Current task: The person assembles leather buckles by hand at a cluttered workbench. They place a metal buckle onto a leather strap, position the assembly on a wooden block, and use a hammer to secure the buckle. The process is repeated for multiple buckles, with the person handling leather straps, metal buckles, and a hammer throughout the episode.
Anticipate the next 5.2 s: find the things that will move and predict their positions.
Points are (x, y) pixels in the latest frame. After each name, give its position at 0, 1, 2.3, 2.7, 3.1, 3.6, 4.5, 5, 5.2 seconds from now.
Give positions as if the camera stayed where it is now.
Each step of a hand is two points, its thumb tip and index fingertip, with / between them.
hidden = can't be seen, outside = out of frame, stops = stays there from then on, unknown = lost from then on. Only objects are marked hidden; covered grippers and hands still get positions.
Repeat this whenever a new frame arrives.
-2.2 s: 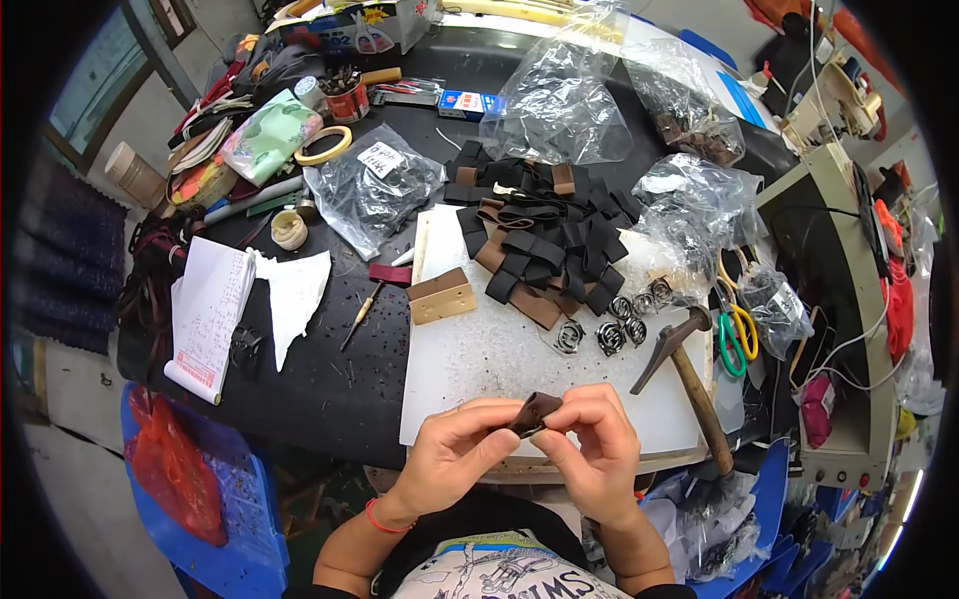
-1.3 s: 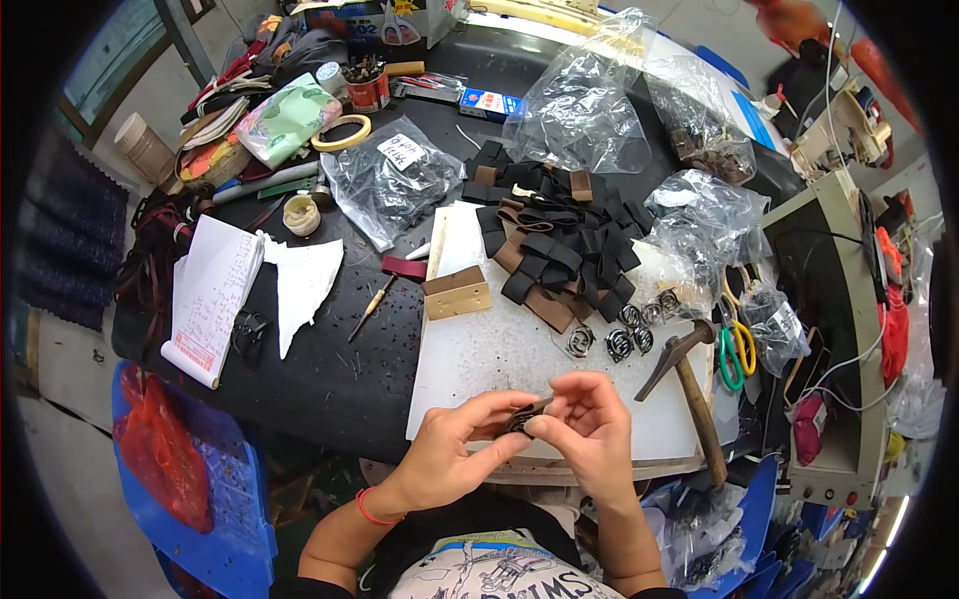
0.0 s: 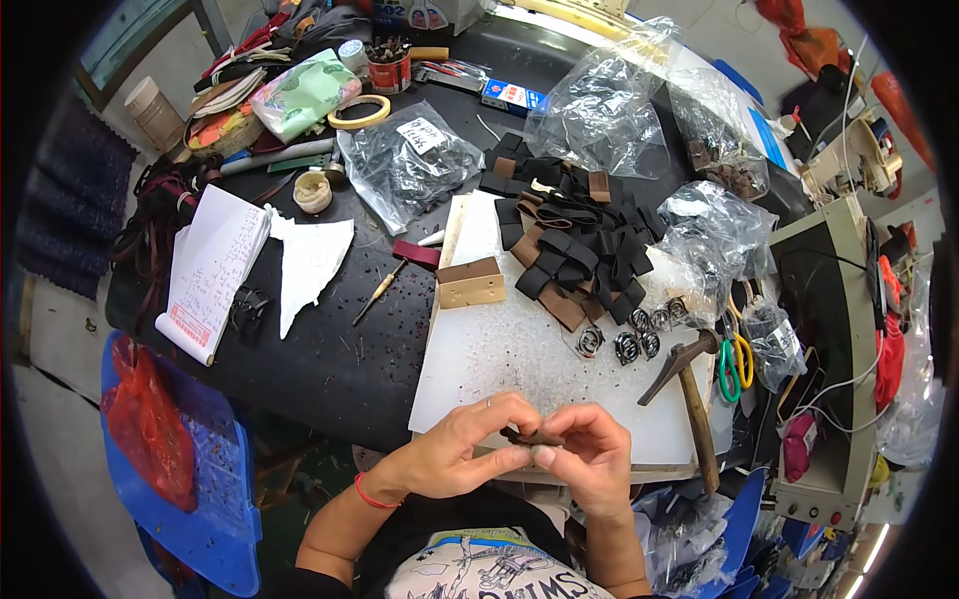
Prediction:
brown leather strap: (524, 436) (514, 417) (492, 405) (492, 407) (497, 413) (504, 426) (499, 426) stops
round metal buckle: (523, 440) hidden hidden hidden hidden (498, 430) (498, 429) (498, 433) (492, 426)
left hand: (525, 454)/(534, 430) (528, 430)/(518, 390) (490, 426)/(496, 378) (483, 428)/(496, 384) (483, 422)/(501, 390) (479, 436)/(501, 406) (479, 431)/(492, 413) (470, 421)/(485, 418) (479, 425)/(490, 406)
right hand: (534, 451)/(545, 420) (530, 402)/(532, 412) (505, 389)/(517, 400) (506, 401)/(518, 408) (506, 413)/(517, 413) (513, 430)/(520, 418) (506, 438)/(518, 389) (509, 454)/(492, 412) (501, 445)/(494, 385)

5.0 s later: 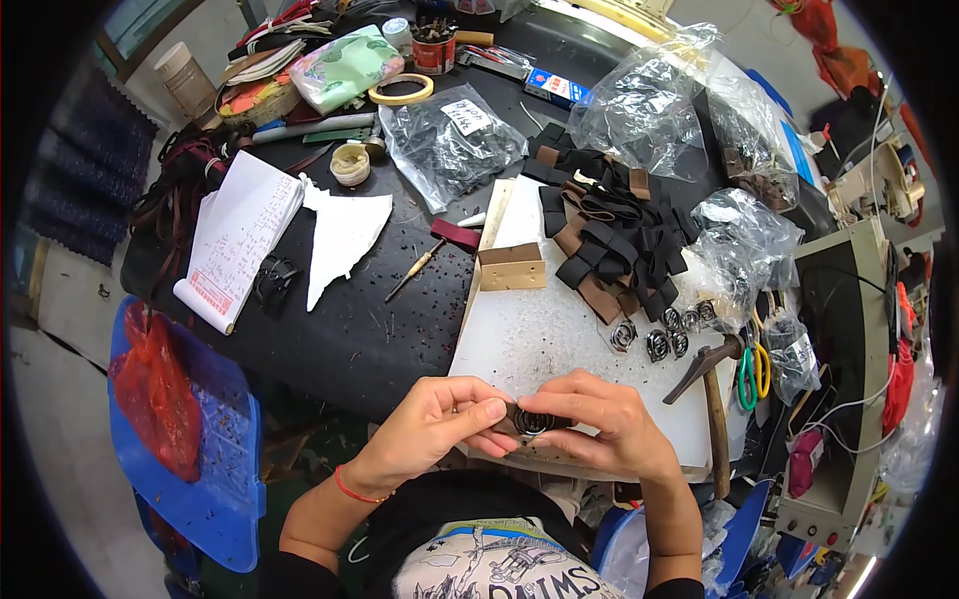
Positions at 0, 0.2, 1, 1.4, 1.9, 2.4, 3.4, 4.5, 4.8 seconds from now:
brown leather strap: (527, 419) (527, 413) (543, 383) (545, 387) (554, 388) (394, 259) (379, 263) stops
round metal buckle: (532, 419) (525, 413) (546, 385) (545, 385) (553, 386) (491, 343) (379, 263) stops
brown leather strap: (509, 253) (509, 253) (509, 253) (509, 253) (509, 253) (509, 253) (541, 391) stops
brown leather strap: (599, 299) (599, 299) (599, 299) (599, 299) (599, 299) (599, 299) (589, 302) (543, 392) (544, 391)
tan card hole template: (512, 276) (512, 276) (512, 276) (512, 276) (512, 276) (512, 276) (512, 276) (512, 276) (632, 358)
left hand: (501, 407)/(515, 404) (511, 411)/(521, 392) (498, 387)/(501, 362) (501, 398)/(522, 373) (532, 401)/(562, 356) (421, 290)/(420, 267) (512, 415)/(523, 390) (499, 409)/(508, 397) (510, 408)/(517, 394)
right hand: (538, 442)/(525, 398) (530, 433)/(530, 371) (563, 400)/(572, 372) (554, 409)/(572, 377) (551, 424)/(582, 374) (459, 455)/(462, 418) (603, 320)/(613, 302) (561, 427)/(560, 398) (634, 382)/(645, 369)

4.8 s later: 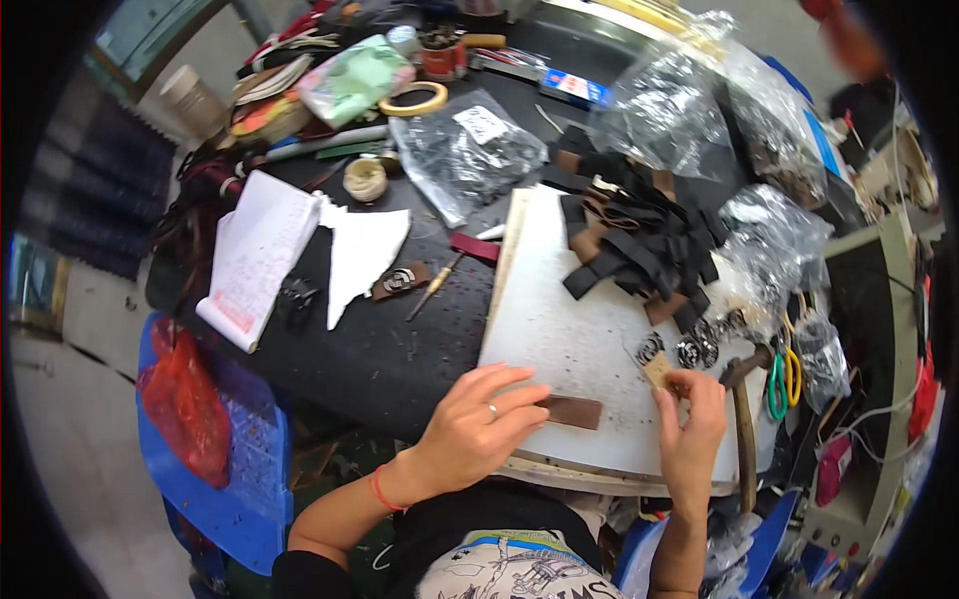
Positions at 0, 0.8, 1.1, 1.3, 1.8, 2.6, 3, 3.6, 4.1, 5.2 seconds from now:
tan card hole template: (659, 374) (663, 387) (568, 409) (560, 411) (553, 404) (566, 409) (569, 410) (563, 407) (571, 413) (561, 403)
slim metal hole punch: (435, 285) (435, 285) (435, 285) (435, 285) (435, 285) (435, 285) (435, 285) (448, 265) (555, 390) (600, 410)
wooden-handled hammer: (743, 407) (743, 407) (743, 407) (743, 407) (743, 407) (743, 407) (743, 407) (743, 407) (743, 407) (764, 413)
left hand: (534, 425)/(541, 412) (537, 428)/(542, 413) (536, 429)/(542, 404) (536, 431)/(541, 374) (536, 427)/(544, 412) (514, 429)/(540, 415) (517, 429)/(545, 415) (443, 282)/(441, 254) (556, 398)/(566, 378) (575, 422)/(614, 394)
right hand: (662, 396)/(673, 383) (672, 387)/(674, 371) (579, 407)/(578, 395) (570, 407)/(570, 393) (566, 407)/(571, 392) (591, 440)/(595, 421) (598, 442)/(596, 420) (599, 439)/(595, 418) (598, 440)/(592, 417) (749, 437)/(764, 424)

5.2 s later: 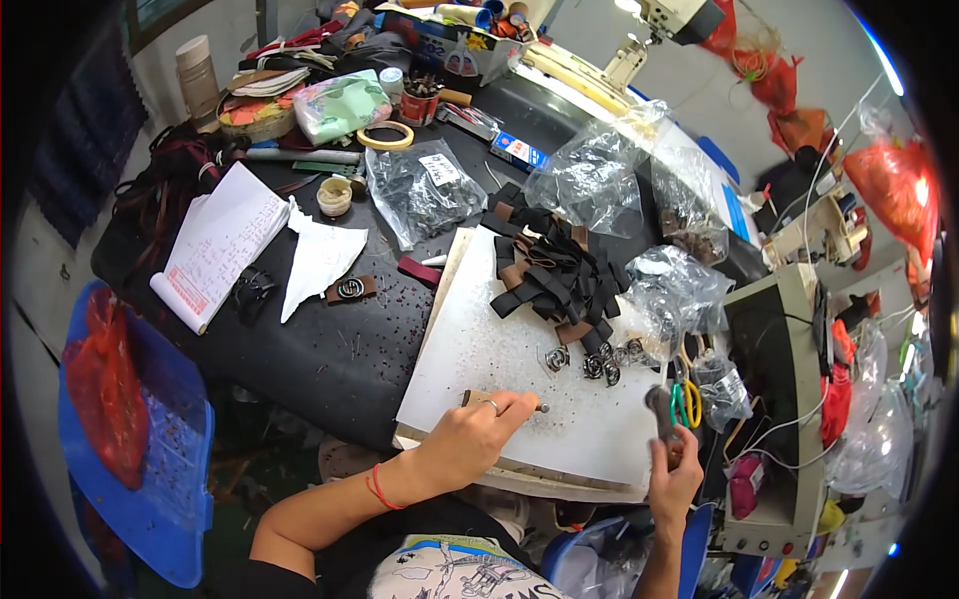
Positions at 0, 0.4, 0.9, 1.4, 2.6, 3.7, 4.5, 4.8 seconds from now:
slim metal hole punch: (521, 406) (534, 406) (505, 385) (467, 378) (463, 353) (435, 246) stops
wooden-handled hammer: (667, 427) (754, 468) (576, 439) (572, 437) (567, 434) (636, 409) stops
round metal buckle: (556, 358) (556, 358) (556, 358) (556, 358) (556, 358) (558, 363) (523, 397) (516, 401)
left hand: (497, 423)/(532, 396) (500, 424)/(536, 394) (494, 398)/(500, 379) (464, 395)/(472, 376) (476, 376)/(470, 355) (547, 365)/(543, 349) (522, 386)/(499, 409) (516, 399)/(501, 413)
right hand: (655, 447)/(668, 436) (729, 469)/(705, 460) (549, 454)/(585, 453) (545, 454)/(582, 453) (544, 451)/(570, 445) (575, 361)/(577, 354) (522, 415)/(533, 401) (519, 420)/(533, 400)

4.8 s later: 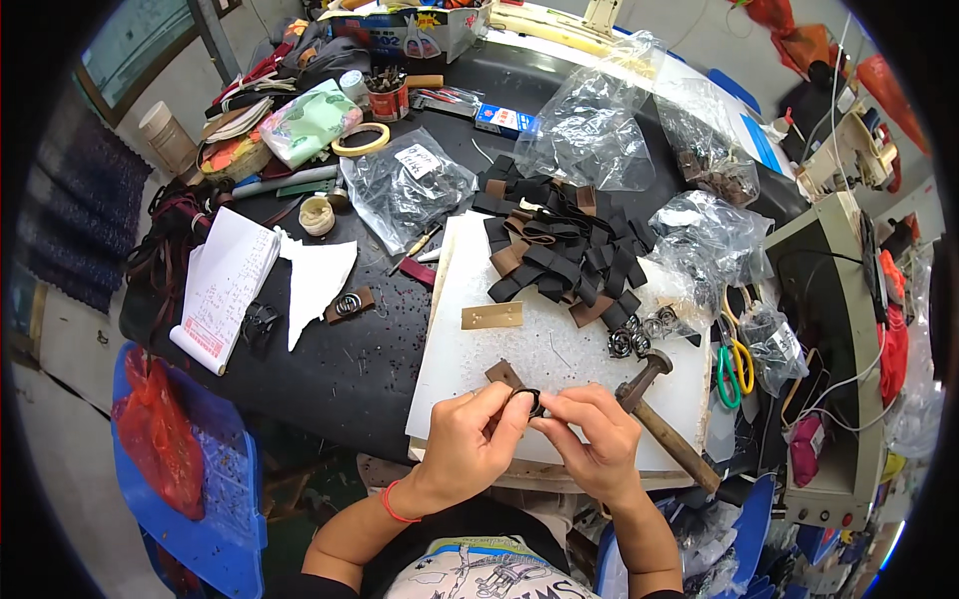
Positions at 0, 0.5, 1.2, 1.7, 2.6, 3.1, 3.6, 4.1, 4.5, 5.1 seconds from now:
brown leather strap: (509, 379) (509, 379) (509, 379) (509, 379) (515, 368) (512, 372) (519, 397) (525, 391) (544, 403) (534, 417)
round metal buckle: (529, 401) (520, 377) (488, 474) (506, 459) (596, 382) (573, 401) (532, 414) (541, 405) (546, 426) (529, 430)
left hand: (527, 400)/(514, 415) (503, 383)/(530, 361) (479, 446)/(477, 475) (502, 437)/(505, 467) (493, 354)/(503, 339) (492, 358)/(505, 348) (516, 397)/(523, 388) (526, 415)/(528, 396) (528, 437)/(544, 401) (518, 446)/(534, 409)
right hand: (537, 420)/(546, 399) (523, 410)/(529, 397) (501, 492)/(499, 457) (509, 468)/(518, 453) (583, 406)/(598, 387) (567, 416)/(573, 399) (541, 424)/(544, 407) (549, 413)/(568, 393) (539, 440)/(559, 413) (532, 432)/(545, 412)

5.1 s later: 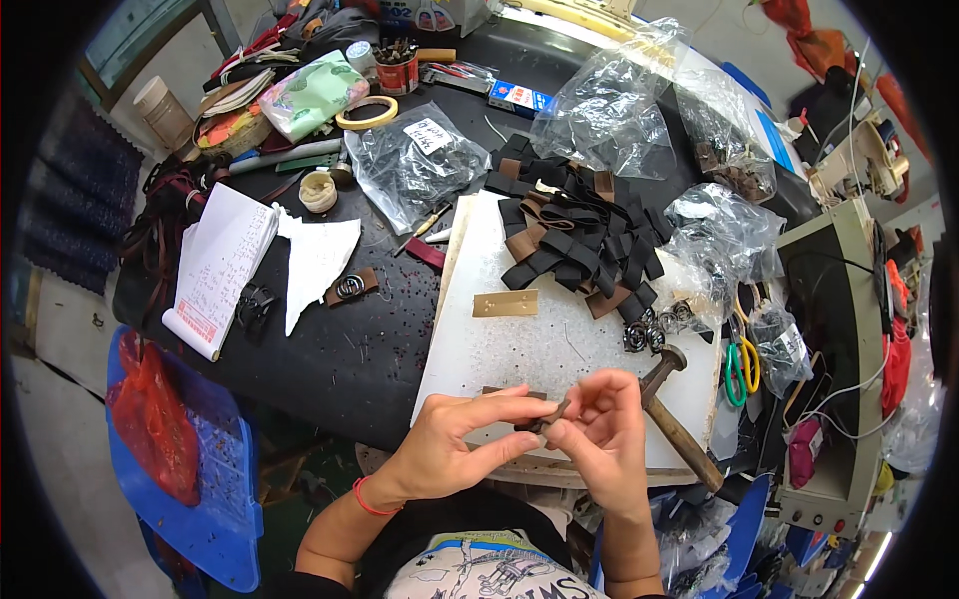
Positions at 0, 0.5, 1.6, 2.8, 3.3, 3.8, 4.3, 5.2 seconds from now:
brown leather strap: (548, 416) (537, 437) (527, 403) (508, 408) (481, 383) (474, 375) (492, 385) (488, 383)
round metal buckle: (539, 427) (536, 443) (526, 406) hidden hidden hidden hidden hidden
left hand: (527, 443)/(545, 405) (522, 465)/(531, 433) (514, 428)/(507, 379) (522, 422)/(508, 384) (485, 386)/(473, 353) (474, 380)/(479, 362) (485, 402)/(485, 359) (472, 390)/(490, 358)
right hand: (542, 429)/(556, 408) (530, 455)/(541, 434) (547, 413)/(531, 396) (522, 387)/(525, 402) (487, 349)/(492, 371) (481, 371)/(486, 370) (490, 364)/(515, 378) (486, 365)/(518, 382)

